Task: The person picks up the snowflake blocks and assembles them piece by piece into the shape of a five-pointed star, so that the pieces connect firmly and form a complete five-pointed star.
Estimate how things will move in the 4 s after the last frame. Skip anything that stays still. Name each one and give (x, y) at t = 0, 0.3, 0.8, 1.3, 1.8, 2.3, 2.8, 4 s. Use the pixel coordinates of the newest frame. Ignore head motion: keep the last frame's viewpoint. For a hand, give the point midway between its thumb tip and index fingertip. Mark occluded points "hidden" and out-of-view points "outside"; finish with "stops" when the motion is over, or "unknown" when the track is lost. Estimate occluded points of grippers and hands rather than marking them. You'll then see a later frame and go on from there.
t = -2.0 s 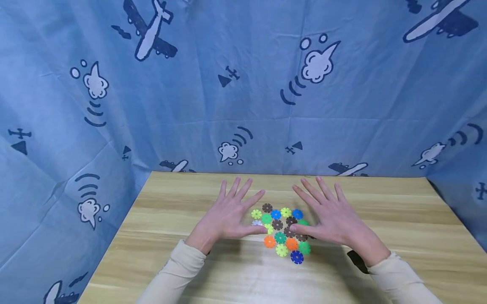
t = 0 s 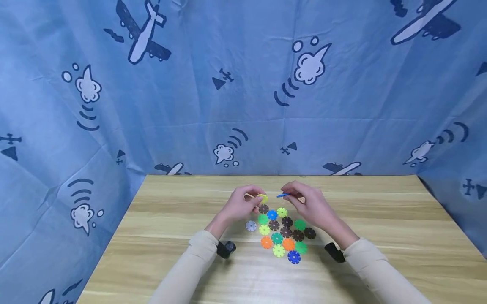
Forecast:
blue snowflake block: (282, 195) (279, 196) (277, 199) (276, 200) (272, 195) (268, 187) (267, 186) (270, 190)
lime snowflake block: (282, 212) (282, 212) (282, 212) (282, 212) (282, 212) (280, 211) (282, 209) (277, 195)
right hand: (291, 197) (291, 199) (289, 201) (286, 202) (282, 194) (288, 213) (290, 209) (287, 194)

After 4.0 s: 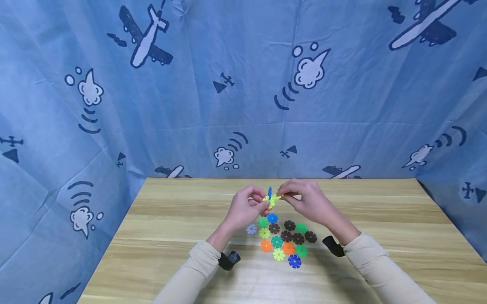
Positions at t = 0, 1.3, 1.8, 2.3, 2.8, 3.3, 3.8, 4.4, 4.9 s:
lime snowflake block: (270, 201) (289, 196) (377, 198) (377, 206) stops
blue snowflake block: (270, 193) (295, 190) (387, 196) (388, 200) (389, 205) stops
lime snowflake block: (278, 198) (299, 195) (387, 200) (387, 205) (388, 211) stops
white snowflake block: (251, 229) (251, 229) (252, 227) (252, 228) (254, 216) (264, 210) (265, 204) (270, 206) (271, 208)
brown snowflake block: (289, 225) (289, 225) (289, 225) (289, 225) (289, 225) (288, 225) (278, 198) (277, 201) (277, 203)
left hand: (276, 201) (279, 203) (262, 227) (259, 230) (265, 218) (273, 210) (275, 203) (279, 205) (281, 207)
right hand: (287, 196) (310, 196) (401, 203) unknown

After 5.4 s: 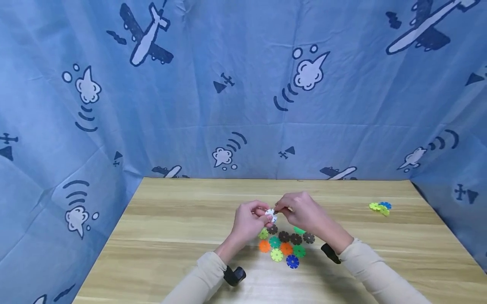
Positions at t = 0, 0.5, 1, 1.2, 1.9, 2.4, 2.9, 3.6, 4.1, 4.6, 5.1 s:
white snowflake block: (271, 215) (269, 203) (271, 204) (273, 205) (277, 206) (275, 207) (276, 211) (273, 218) (309, 192) (357, 207) (360, 209)
brown snowflake block: (278, 211) (271, 195) (268, 196) (268, 197) (272, 197) (271, 199) (274, 202) (272, 209) (314, 185) (365, 204) (370, 208)
green snowflake block: (299, 230) (299, 230) (299, 228) (298, 228) (283, 193) (281, 200) (283, 205) (279, 215) (317, 190) (364, 208) (369, 213)
left hand: (281, 213) (278, 202) (279, 204) (281, 205) (283, 206) (282, 207) (284, 211) (283, 218) (282, 217) (273, 226) (272, 232)
right hand: (286, 208) (292, 191) (305, 228) (306, 230) (294, 195) (292, 200) (293, 203) (289, 213) (325, 194) (377, 212) (353, 212)

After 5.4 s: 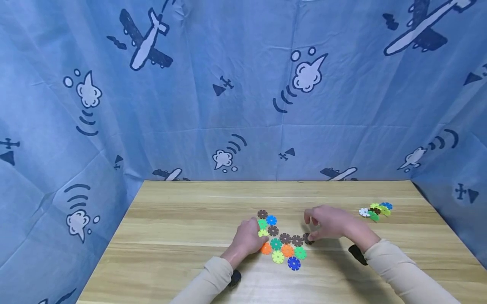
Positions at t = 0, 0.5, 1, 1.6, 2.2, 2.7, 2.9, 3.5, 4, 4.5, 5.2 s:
lime snowflake block: (263, 233) (259, 230) (263, 211) (270, 209) (271, 210) (271, 216) (271, 215) (263, 203) (265, 200) (264, 200) (268, 204)
brown snowflake block: (308, 238) (308, 235) (286, 199) (277, 201) (276, 205) (278, 214) (277, 210) (263, 194) (261, 193) (260, 193) (264, 196)
blue snowflake block: (272, 220) (272, 220) (272, 220) (272, 220) (272, 220) (272, 220) (272, 220) (272, 220) (271, 220) (274, 215) (276, 197)
left hand: (272, 236) (269, 231) (277, 212) (283, 210) (284, 214) (283, 223) (285, 221) (275, 205) (273, 203) (273, 202) (276, 205)
right hand: (318, 232) (316, 238) (297, 202) (288, 204) (288, 208) (288, 216) (287, 213) (282, 188) (280, 219) (283, 212) (286, 197)

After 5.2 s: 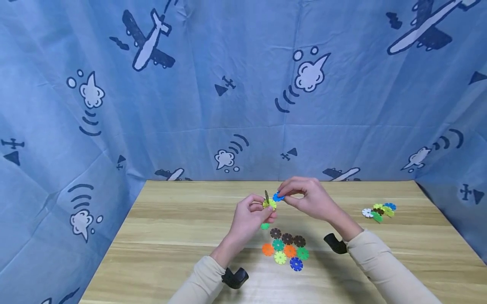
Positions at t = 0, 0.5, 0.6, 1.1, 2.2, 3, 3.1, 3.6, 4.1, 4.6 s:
lime snowflake block: (270, 204) (270, 206) (270, 206) (271, 213) (326, 197) (353, 215) stops
brown snowflake block: (266, 196) (269, 197) (269, 198) (271, 203) (334, 194) (363, 213) stops
blue snowflake block: (278, 198) (278, 201) (277, 202) (278, 210) (335, 199) (362, 218) stops
green snowflake block: (266, 225) (266, 225) (266, 225) hidden (268, 225) (262, 227) (261, 227) (258, 222) (265, 219) (272, 217)
brown snowflake block: (299, 241) (299, 241) (299, 241) (299, 241) (299, 241) (299, 241) (299, 241) (299, 241) (298, 239) (285, 214)
left hand: (279, 205) (280, 208) (281, 208) (282, 214) (276, 216) (270, 230) (269, 230) (268, 224) (276, 217) (281, 215)
right hand: (289, 197) (287, 200) (287, 201) (287, 208) (341, 203) (374, 220) (374, 214) (326, 205) (301, 240) (295, 218)

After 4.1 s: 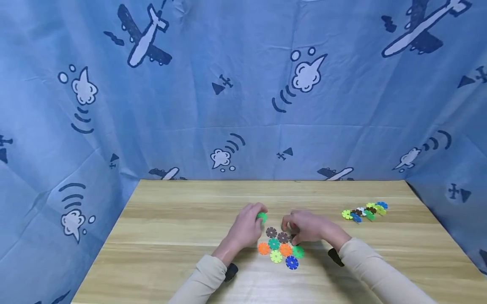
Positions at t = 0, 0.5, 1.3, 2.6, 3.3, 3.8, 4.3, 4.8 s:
green snowflake block: (262, 218) (269, 216) (270, 218) (268, 213) (268, 209) (270, 210) (271, 212) (273, 213)
brown snowflake block: (294, 237) (282, 213) (277, 214) (271, 204) (265, 200) (267, 201) (269, 202) (270, 203)
brown snowflake block: (283, 237) (283, 237) (283, 237) (283, 237) (282, 235) (277, 202) (276, 204) (277, 206)
right hand: (296, 238) (291, 217) (287, 214) (286, 206) (289, 231) (288, 203) (288, 205) (287, 208)

